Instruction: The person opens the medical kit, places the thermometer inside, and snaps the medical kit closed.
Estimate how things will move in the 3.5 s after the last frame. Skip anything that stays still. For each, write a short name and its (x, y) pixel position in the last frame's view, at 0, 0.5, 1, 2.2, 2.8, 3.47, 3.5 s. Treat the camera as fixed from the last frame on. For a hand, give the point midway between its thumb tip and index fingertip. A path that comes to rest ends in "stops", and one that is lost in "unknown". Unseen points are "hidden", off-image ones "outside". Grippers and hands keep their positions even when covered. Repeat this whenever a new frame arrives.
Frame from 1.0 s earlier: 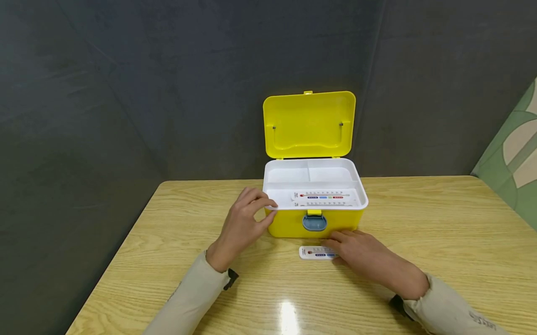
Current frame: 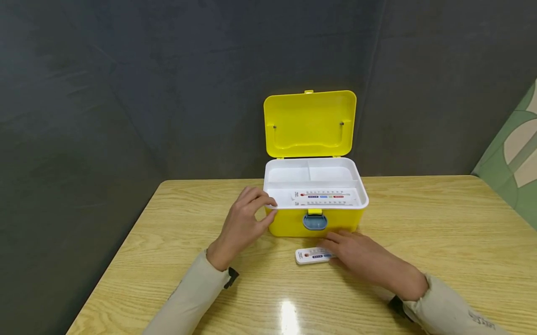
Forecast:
white flat thermometer: (322, 254) (320, 256) (318, 250) (321, 252) (325, 244) (325, 236) (326, 236)
right hand: (329, 253) (326, 255) (329, 250) (333, 251) (339, 244) (340, 236) (340, 235)

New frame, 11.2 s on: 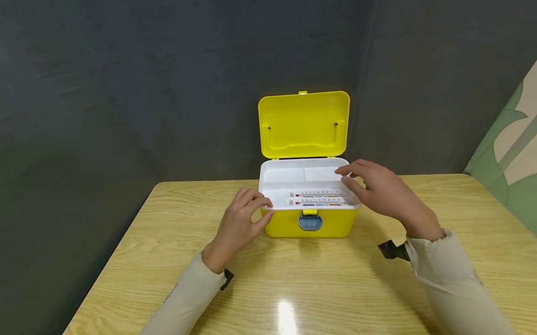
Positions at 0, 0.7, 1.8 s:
right hand: (346, 179) (356, 159) (351, 146)

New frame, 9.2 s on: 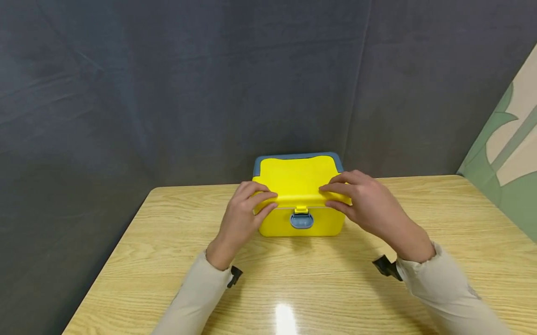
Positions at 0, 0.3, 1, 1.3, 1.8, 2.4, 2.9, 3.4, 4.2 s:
right hand: (331, 201) (329, 203) (321, 206) (321, 206) (315, 216) (313, 218) (309, 216) stops

